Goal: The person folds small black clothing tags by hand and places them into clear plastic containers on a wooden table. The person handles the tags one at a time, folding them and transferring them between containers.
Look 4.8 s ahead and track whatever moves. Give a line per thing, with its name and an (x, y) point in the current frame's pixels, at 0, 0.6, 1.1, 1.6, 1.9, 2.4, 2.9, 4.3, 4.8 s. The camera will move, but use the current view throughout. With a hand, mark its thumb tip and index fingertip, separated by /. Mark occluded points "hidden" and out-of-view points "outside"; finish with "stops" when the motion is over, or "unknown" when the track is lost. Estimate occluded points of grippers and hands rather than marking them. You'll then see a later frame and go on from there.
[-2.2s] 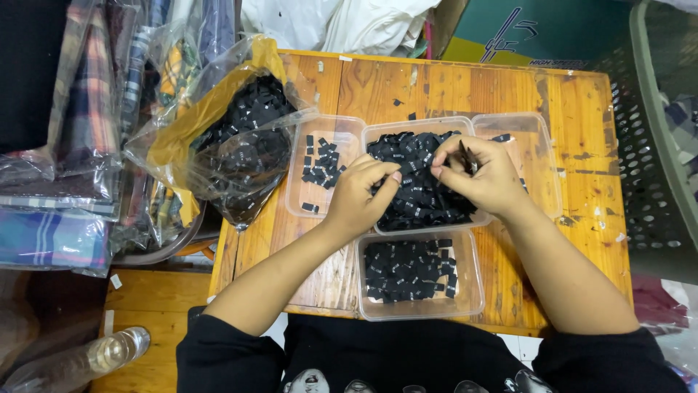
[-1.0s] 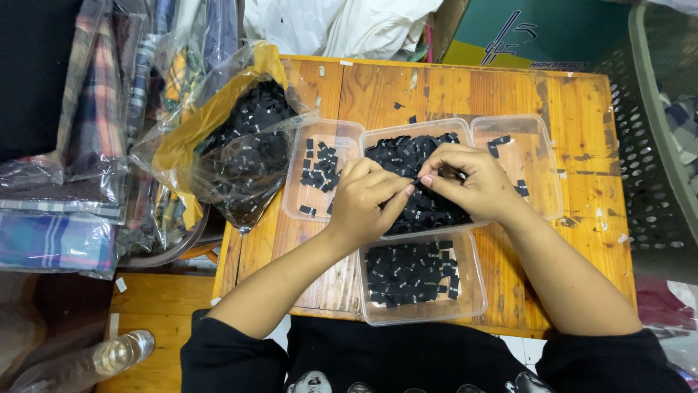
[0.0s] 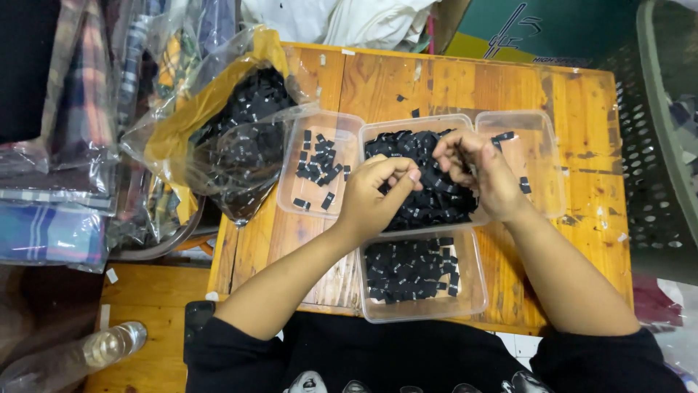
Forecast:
black thread snips: (467, 164) (430, 175) (429, 177) (427, 176) (427, 176) (427, 176) (427, 176) (427, 176) (453, 162)
right hand: (492, 141)/(436, 150) (432, 156)/(422, 190) (430, 157)/(427, 195) (430, 156)/(430, 194) (429, 156)/(431, 196) (428, 157)/(432, 194) (429, 157)/(433, 195) (429, 157)/(434, 194) (424, 173)/(423, 167)

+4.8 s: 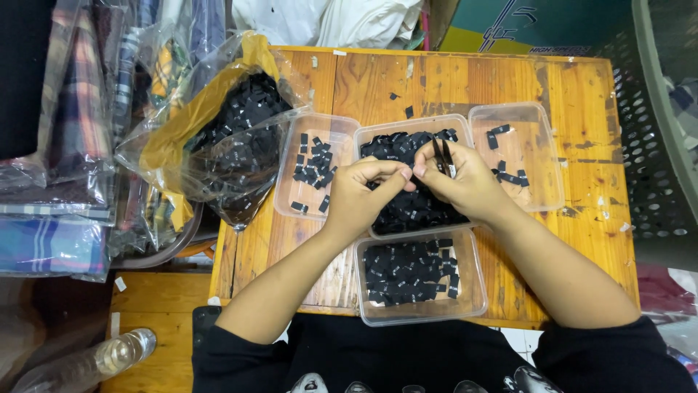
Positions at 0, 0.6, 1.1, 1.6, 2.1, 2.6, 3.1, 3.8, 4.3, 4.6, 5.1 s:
black thread snips: (444, 158) (453, 147) (449, 152) (449, 158) (452, 156) (450, 157) (448, 157) (425, 172) (419, 177) (419, 177) (440, 149)
left hand: (408, 172)/(413, 166) (413, 182)/(415, 182) (409, 168)/(412, 159) (407, 168)/(409, 157) (408, 169)/(411, 160) (411, 176)/(413, 169) (412, 175)/(413, 171) (411, 175)/(412, 177) (408, 181)/(412, 183) (410, 180)/(412, 182) (411, 176)/(413, 174)
right hand: (416, 170)/(415, 165) (431, 149)/(426, 151) (424, 158)/(422, 157) (414, 172)/(416, 161) (419, 165)/(418, 158) (419, 165)/(417, 162) (418, 163)/(416, 160) (427, 152)/(410, 194) (419, 157)/(421, 201) (419, 156)/(427, 201) (439, 147)/(416, 165)

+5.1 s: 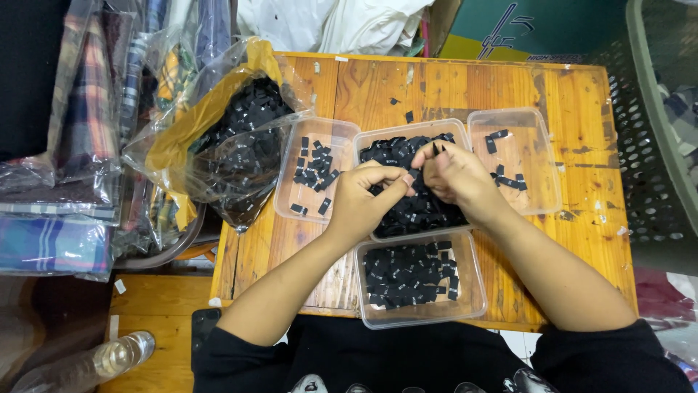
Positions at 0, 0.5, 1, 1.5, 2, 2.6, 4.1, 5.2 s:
black thread snips: (438, 153) (476, 151) (552, 130) (546, 134) (485, 205) (456, 173) (470, 161) (464, 183)
small black clothing tag: (413, 176) (438, 160) (510, 144) (506, 147) hidden hidden hidden hidden
small black clothing tag: hidden hidden hidden hidden hidden hidden (432, 161) (418, 190)
left hand: (410, 179)/(412, 177) (416, 185)/(417, 180) (414, 186)/(416, 191) (399, 181)/(402, 163) (398, 189)/(394, 172) (395, 191)/(390, 185) (404, 180)/(404, 189) (419, 200)/(410, 181)
right hand: (438, 150)/(416, 168) (435, 156)/(434, 149) (512, 140)/(513, 149) (509, 145)/(509, 152) (451, 220)/(441, 220) (439, 179)/(439, 169) (437, 162)/(436, 158) (418, 181)/(415, 177)

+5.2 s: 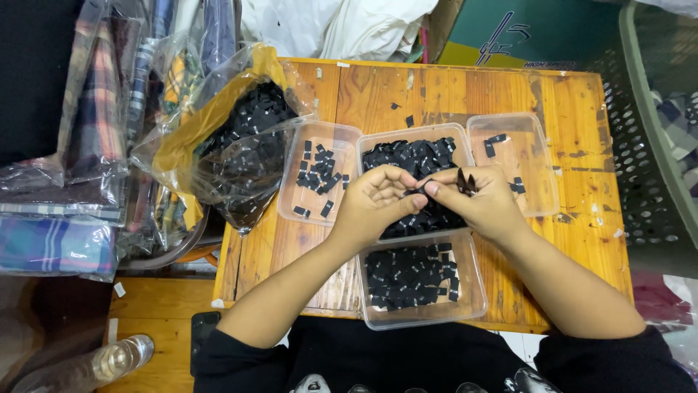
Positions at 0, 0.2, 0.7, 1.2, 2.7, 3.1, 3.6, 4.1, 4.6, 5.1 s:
black thread snips: (467, 184) (466, 185) (465, 181) (458, 177) (425, 188) (425, 187) (425, 188) (425, 188) (426, 188) (441, 176)
left hand: (423, 201)/(413, 182) (422, 199)/(414, 189) (420, 197)/(417, 185) (410, 187)/(410, 181) stops
right hand: (421, 182)/(419, 178) (420, 190)/(419, 181) (420, 186)/(419, 180) (464, 157)/(425, 166) (426, 172)/(432, 206) (425, 172)/(433, 206) (427, 172)/(433, 207) (426, 173)/(434, 208) (426, 173)/(435, 208) (441, 163)/(424, 188)

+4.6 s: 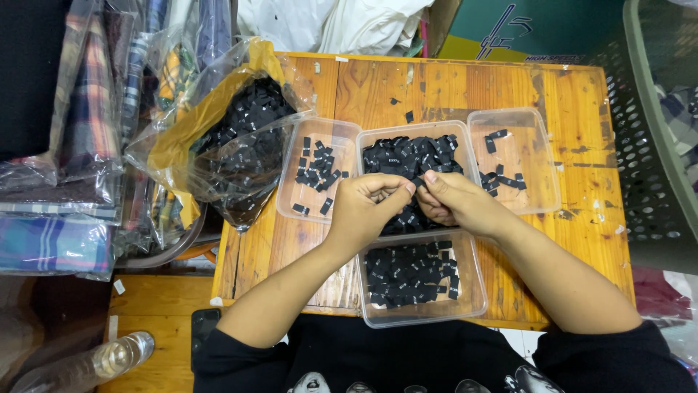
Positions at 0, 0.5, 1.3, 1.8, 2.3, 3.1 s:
black thread snips: (425, 184) (441, 173) (456, 164) (456, 162) (455, 163) (449, 175)
right hand: (425, 169)/(435, 205) (441, 160)/(424, 185) (431, 171)/(427, 171) (435, 170)/(431, 170) (434, 169)/(431, 168) (419, 184)/(416, 182)

